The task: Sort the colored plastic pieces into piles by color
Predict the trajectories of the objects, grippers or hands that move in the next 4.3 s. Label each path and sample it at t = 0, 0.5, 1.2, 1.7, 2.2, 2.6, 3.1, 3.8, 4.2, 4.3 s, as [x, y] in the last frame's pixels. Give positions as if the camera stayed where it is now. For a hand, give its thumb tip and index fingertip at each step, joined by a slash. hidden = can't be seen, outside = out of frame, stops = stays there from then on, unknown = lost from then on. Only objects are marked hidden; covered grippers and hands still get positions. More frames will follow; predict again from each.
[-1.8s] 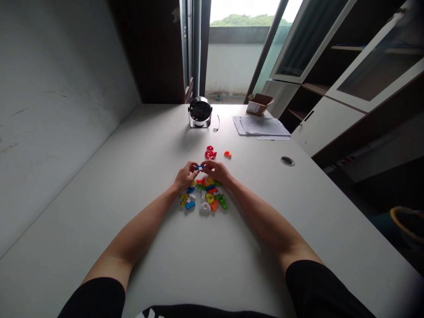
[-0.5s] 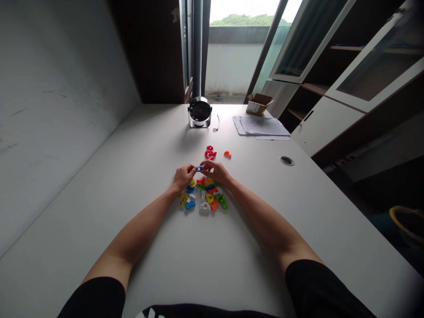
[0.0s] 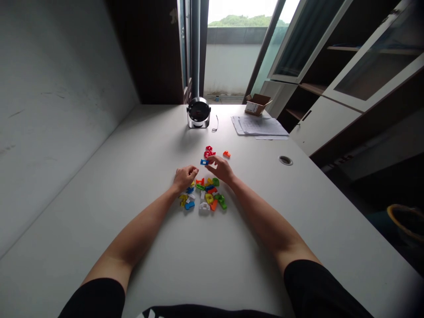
blue plastic piece: [205, 163] [245, 154] stops
orange plastic piece: [200, 182] [200, 182] [203, 180] [202, 180] [200, 173] [198, 170] [200, 170] [200, 168] stops
left hand: [198, 170]/[198, 173] [190, 182]/[199, 180] [195, 181]/[198, 181] [198, 179]/[203, 178] [197, 172]/[198, 171] [195, 168]/[195, 168] [196, 169]/[196, 168] stops
right hand: [207, 165]/[207, 160] [245, 156]/[249, 155] [236, 155]/[234, 153] [225, 157]/[222, 156] [210, 165]/[206, 165] [204, 173]/[201, 168] [203, 172]/[201, 167] [203, 173]/[199, 165] [204, 173]/[202, 166] [206, 171]/[205, 164]

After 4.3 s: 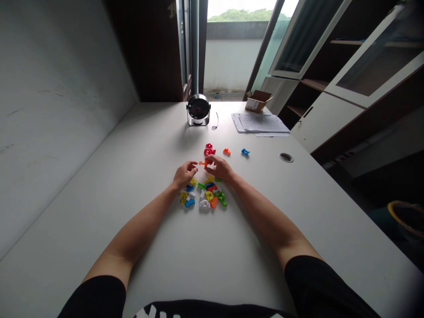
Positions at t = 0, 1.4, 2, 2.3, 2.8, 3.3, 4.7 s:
orange plastic piece: [203, 163] [227, 153] stops
small yellow plastic piece: [209, 180] [209, 176] [207, 172] [203, 169] [199, 167] stops
left hand: [197, 169]/[198, 165] [204, 180]/[209, 178] [202, 179]/[209, 177] [201, 174]/[204, 173] [199, 167]/[195, 165] stops
right hand: [206, 168]/[206, 162] [229, 156]/[231, 157] [229, 155]/[229, 155] [223, 155]/[221, 156] [206, 166]/[204, 159] [202, 172]/[200, 166] [203, 169]/[204, 167]

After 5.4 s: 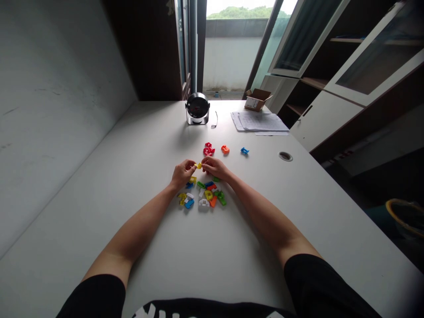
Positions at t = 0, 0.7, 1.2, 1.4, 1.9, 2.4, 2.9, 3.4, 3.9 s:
small yellow plastic piece: [199, 165] [201, 165] [200, 167] [199, 167] [200, 167] [198, 166] [197, 167] [200, 176] [201, 177]
left hand: [197, 167]/[196, 165] [198, 167]/[197, 166] [198, 166]/[197, 167] [198, 166]/[197, 167] [198, 167]/[198, 167] [196, 165]/[195, 166] [195, 166]/[194, 167] [198, 175]/[197, 177] [199, 176]/[199, 177]
right hand: [202, 166]/[202, 166] [202, 168]/[202, 163] [201, 171]/[201, 164] [201, 171]/[200, 166] [202, 166]/[203, 170] [207, 162]/[208, 166] [208, 170]/[206, 173] [208, 176]/[207, 171] [203, 182]/[201, 176]

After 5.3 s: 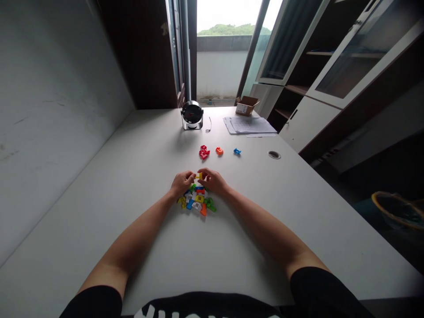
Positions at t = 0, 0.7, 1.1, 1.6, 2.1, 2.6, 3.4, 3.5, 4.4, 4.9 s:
small yellow plastic piece: [199, 176] [199, 175] [200, 175] [209, 169] stops
green plastic piece: [193, 187] [193, 187] [193, 187] [193, 187] [193, 187] [195, 182] [195, 179] [197, 177] stops
left hand: [196, 175]/[195, 181] [196, 174]/[195, 181] [196, 174]/[196, 181] [197, 184]/[200, 182] [188, 190]/[199, 187] [196, 186]/[199, 180] [194, 174]/[194, 177] [195, 174]/[196, 175] stops
right hand: [199, 181]/[198, 174] [200, 180]/[199, 174] [200, 179]/[199, 173] [211, 171]/[211, 166] [213, 169]/[213, 165] [213, 169]/[212, 170] [201, 181]/[201, 177] stops

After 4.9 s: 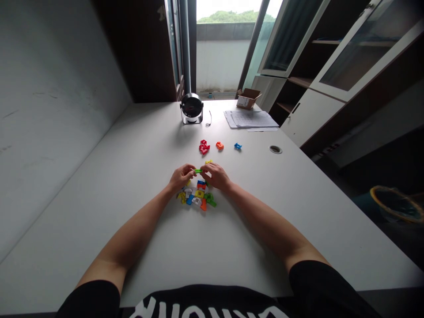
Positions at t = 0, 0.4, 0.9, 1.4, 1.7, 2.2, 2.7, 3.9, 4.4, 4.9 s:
green plastic piece: [198, 171] [198, 172] [221, 157] [225, 160] stops
yellow plastic piece: [188, 183] [188, 183] [188, 183] [185, 180] [185, 180] [190, 169] [197, 174] stops
left hand: [196, 172]/[197, 171] [196, 172]/[197, 173] [189, 178]/[197, 174] [182, 180]/[190, 179] [183, 183]/[190, 179] [191, 171]/[191, 169] [196, 173]/[193, 173] [197, 174]/[198, 173] [196, 174]/[196, 181] [195, 173]/[197, 180]
right hand: [202, 174]/[200, 172] [200, 175]/[200, 171] [223, 158]/[225, 160] [227, 160]/[230, 161] [228, 160]/[230, 160] [212, 166]/[211, 167] [201, 177]/[198, 172] [200, 177]/[201, 173] [200, 179]/[205, 179] [200, 178]/[199, 172]

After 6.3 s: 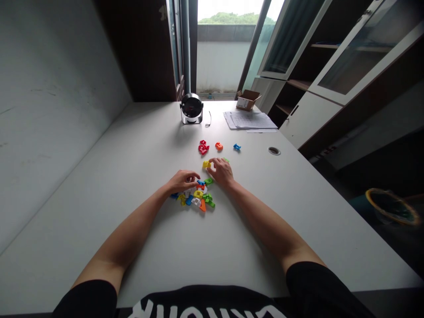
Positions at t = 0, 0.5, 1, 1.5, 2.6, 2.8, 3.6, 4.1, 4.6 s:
blue plastic piece: [201, 183] [198, 178] [196, 176] [197, 175] [198, 174] [198, 173] [197, 172] [204, 166] [241, 154]
left hand: [199, 184]/[200, 181] [196, 177]/[197, 177] [193, 174]/[194, 174] [196, 176]/[197, 173] [196, 175]/[196, 172] [196, 176]/[197, 170] [196, 175]/[196, 172] [195, 175]/[196, 170] [195, 176]/[197, 175]
right hand: [208, 167]/[210, 163] [206, 168]/[205, 168] [200, 180]/[197, 172] [200, 178]/[199, 174] [200, 178]/[201, 175] [200, 177]/[201, 175] [200, 176]/[199, 170] [206, 169]/[207, 165] [243, 157]/[248, 155]

